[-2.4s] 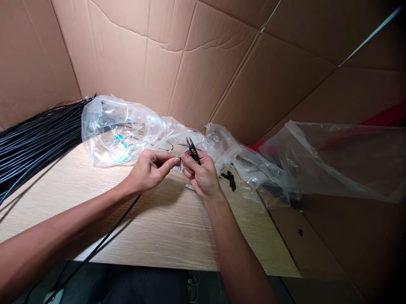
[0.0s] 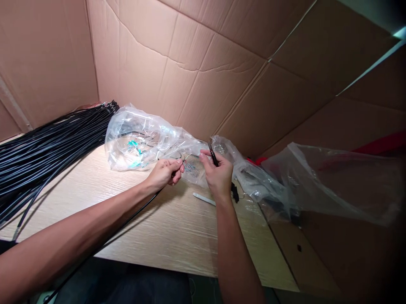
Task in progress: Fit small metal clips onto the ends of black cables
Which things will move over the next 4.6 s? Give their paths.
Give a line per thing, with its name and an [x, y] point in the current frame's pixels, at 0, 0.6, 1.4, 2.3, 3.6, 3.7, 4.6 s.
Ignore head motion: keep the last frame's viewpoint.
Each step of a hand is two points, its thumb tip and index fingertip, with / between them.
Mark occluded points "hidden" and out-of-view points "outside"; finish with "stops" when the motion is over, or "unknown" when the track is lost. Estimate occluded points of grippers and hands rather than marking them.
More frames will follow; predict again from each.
black thread snips: [213, 156] [214, 156] [217, 160] [246, 166] [244, 156] [238, 156] [216, 157]
black cable: [143, 208] [141, 214] [150, 190] [154, 138] [175, 203] [177, 197] [127, 236]
left hand: [187, 158]/[183, 172] [192, 173]/[189, 182] [184, 138]/[185, 144] [115, 115]/[118, 127] [184, 177]/[188, 178] [194, 166]/[194, 173] [189, 180]/[182, 190]
right hand: [199, 153]/[198, 152] [203, 150]/[200, 156] [203, 156]/[201, 158] [220, 167]/[229, 157] [244, 149]/[235, 156] [232, 153]/[224, 158] [207, 153]/[199, 161]

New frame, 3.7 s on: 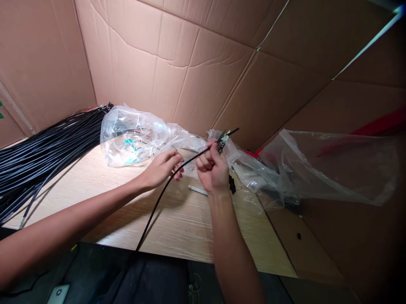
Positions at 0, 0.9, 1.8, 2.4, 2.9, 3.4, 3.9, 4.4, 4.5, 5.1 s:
black thread snips: [221, 143] [202, 146] [212, 161] hidden hidden [197, 158] [188, 161] [197, 158] [197, 157] [205, 159]
black cable: [166, 186] [120, 223] [182, 179] [185, 188] [115, 224] [114, 223] [115, 223] [140, 204] stops
left hand: [182, 156]/[184, 163] [179, 171]/[173, 181] [179, 185]/[175, 195] [178, 192]/[175, 202] [173, 167]/[173, 176] [174, 164]/[173, 176] [176, 165]/[177, 175] [179, 163]/[176, 172] [180, 164]/[178, 173] [183, 173]/[177, 182]
right hand: [214, 140]/[210, 146] [193, 143]/[188, 152] [200, 154]/[196, 165] unknown

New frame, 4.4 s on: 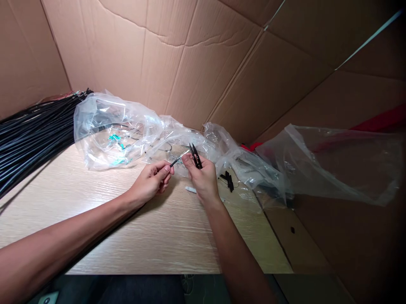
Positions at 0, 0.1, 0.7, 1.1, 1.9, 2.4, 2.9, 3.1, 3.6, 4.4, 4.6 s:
black thread snips: [196, 158] [197, 157] [207, 161] [203, 158] [194, 165] [188, 164] [188, 162] [190, 161] [193, 161] [196, 164] [198, 164]
black cable: [130, 218] [131, 217] [131, 219] [130, 219] [127, 221] [122, 218] [127, 219] [126, 219] [125, 220] [111, 192] [115, 196]
left hand: [176, 165]/[172, 174] [177, 167]/[174, 176] [181, 178]/[174, 188] [181, 179]/[174, 189] [173, 166]/[172, 176] [169, 163]/[171, 171] [170, 165]/[173, 174] [172, 165]/[174, 174] [170, 171]/[171, 178] [169, 162]/[163, 163] [172, 161]/[167, 167]
right hand: [183, 153]/[185, 158] [181, 155]/[184, 160] [189, 172]/[190, 168] [190, 165]/[188, 167] [188, 162]/[189, 168] [177, 162]/[183, 175] [179, 160]/[192, 171] [179, 159]/[191, 172] [181, 159]/[195, 171] [184, 159]/[195, 174] [186, 160]/[195, 174]

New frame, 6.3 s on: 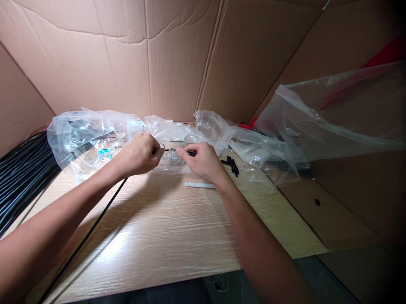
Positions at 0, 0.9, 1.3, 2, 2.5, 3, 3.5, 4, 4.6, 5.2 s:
black cable: [108, 207] [107, 213] [108, 212] [110, 213] [125, 213] [118, 212] [84, 237] [86, 236] [87, 236] [112, 216]
right hand: [176, 148]/[185, 163] [177, 149]/[182, 164] [178, 150]/[185, 165] [178, 146]/[183, 162] [177, 145]/[187, 160] [178, 146]/[183, 162] [177, 151]/[184, 165] [178, 151]/[185, 166] [180, 151]/[191, 165] [184, 145]/[188, 160]

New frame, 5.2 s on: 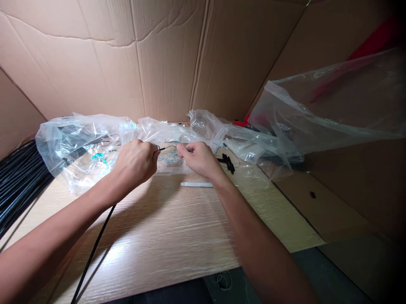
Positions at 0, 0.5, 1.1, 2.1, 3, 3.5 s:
black cable: [107, 221] [111, 219] [105, 223] [96, 228] [93, 231] [89, 234]

